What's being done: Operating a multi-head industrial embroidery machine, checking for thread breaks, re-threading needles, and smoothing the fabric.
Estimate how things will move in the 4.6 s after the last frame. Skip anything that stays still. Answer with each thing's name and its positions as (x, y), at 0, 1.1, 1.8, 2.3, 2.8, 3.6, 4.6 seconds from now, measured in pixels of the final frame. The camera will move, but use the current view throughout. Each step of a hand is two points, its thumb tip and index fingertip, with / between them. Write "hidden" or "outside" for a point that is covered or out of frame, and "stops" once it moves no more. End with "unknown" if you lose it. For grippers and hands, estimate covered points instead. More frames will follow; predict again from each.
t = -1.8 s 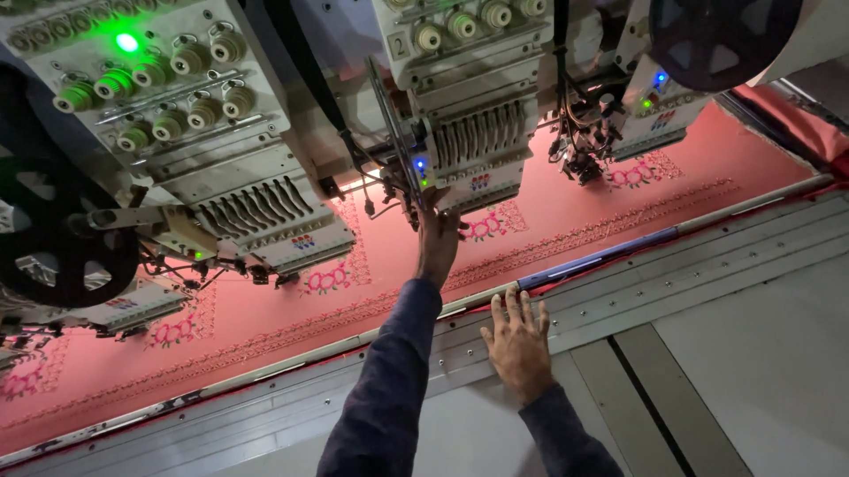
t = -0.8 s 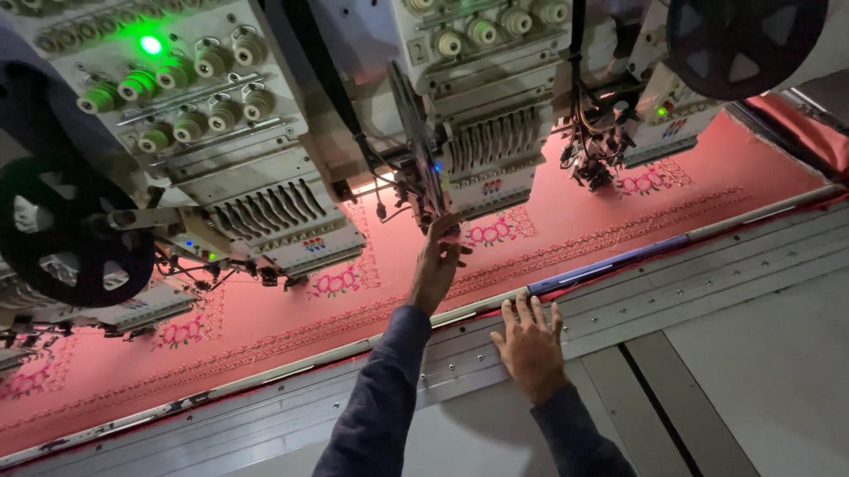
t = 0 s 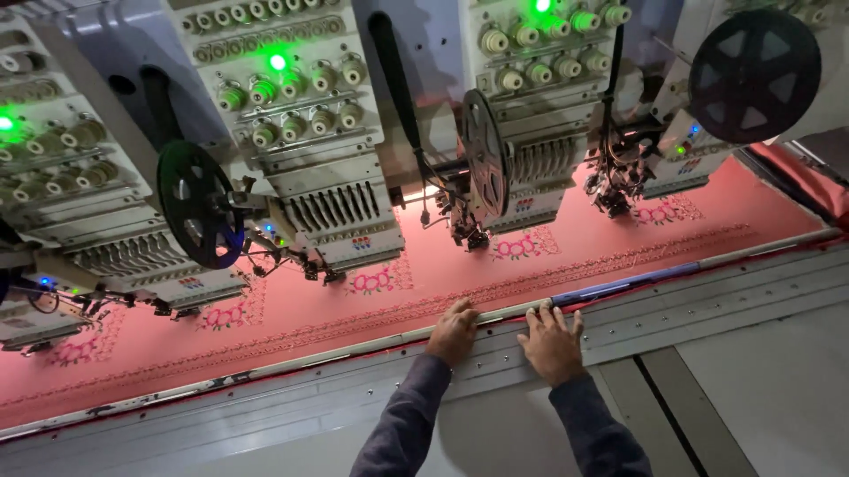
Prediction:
thin embroidery thread strand: hidden (496, 244) (501, 235) (503, 280) (519, 281) (522, 290) (482, 255)
left hand: (476, 325)/(480, 315) (476, 307)/(480, 305) (487, 295)/(492, 293) (496, 271)/(500, 265) (529, 358)/(539, 363) (516, 362)/(533, 371) (486, 292)/(508, 290)
right hand: (519, 336)/(530, 313) (493, 245)/(497, 243) (495, 240)/(497, 240) (513, 312)/(497, 318) (539, 276)/(522, 272) (538, 287)/(517, 281) (527, 66)/(526, 61)

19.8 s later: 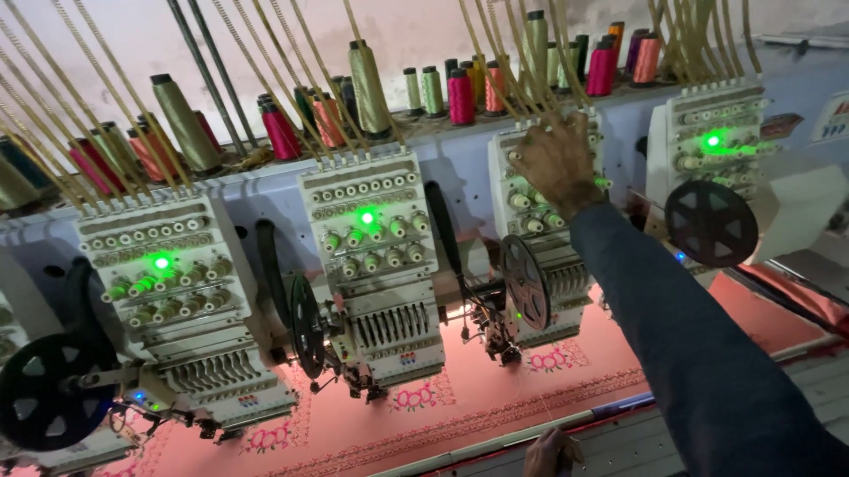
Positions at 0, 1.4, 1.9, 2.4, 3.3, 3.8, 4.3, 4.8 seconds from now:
left hand: (571, 447)/(584, 456) (570, 451)/(586, 463) (567, 464)/(584, 459) (566, 464)/(581, 461) (569, 460)/(577, 465) (588, 458)/(589, 472) (579, 464)/(587, 471) (572, 467)/(583, 472)

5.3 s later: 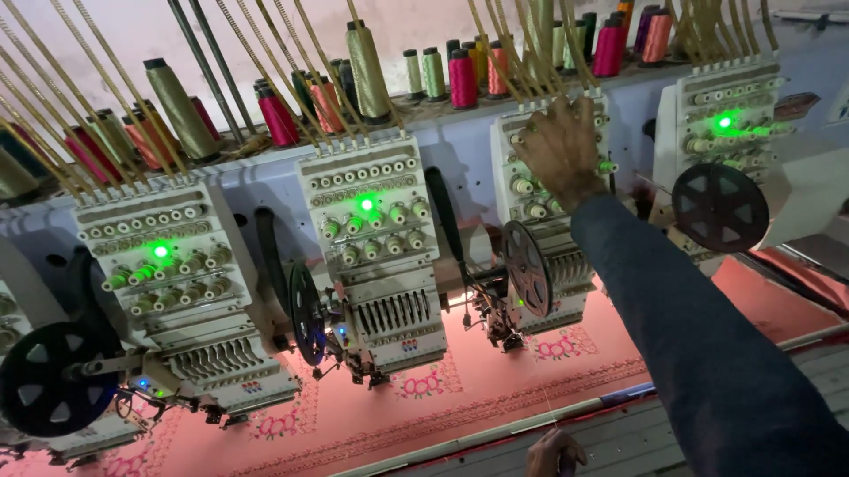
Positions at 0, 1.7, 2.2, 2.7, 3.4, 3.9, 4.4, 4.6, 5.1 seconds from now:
thin embroidery thread strand: (549, 403) (537, 366) (538, 361) (535, 382) (512, 364) (514, 435) outside outside hidden
right hand: (512, 145)/(539, 145) (535, 363)/(547, 363) (533, 359)/(550, 371) (532, 387)/(537, 393) (505, 360)/(507, 372) (506, 449)/(507, 460) outside outside outside

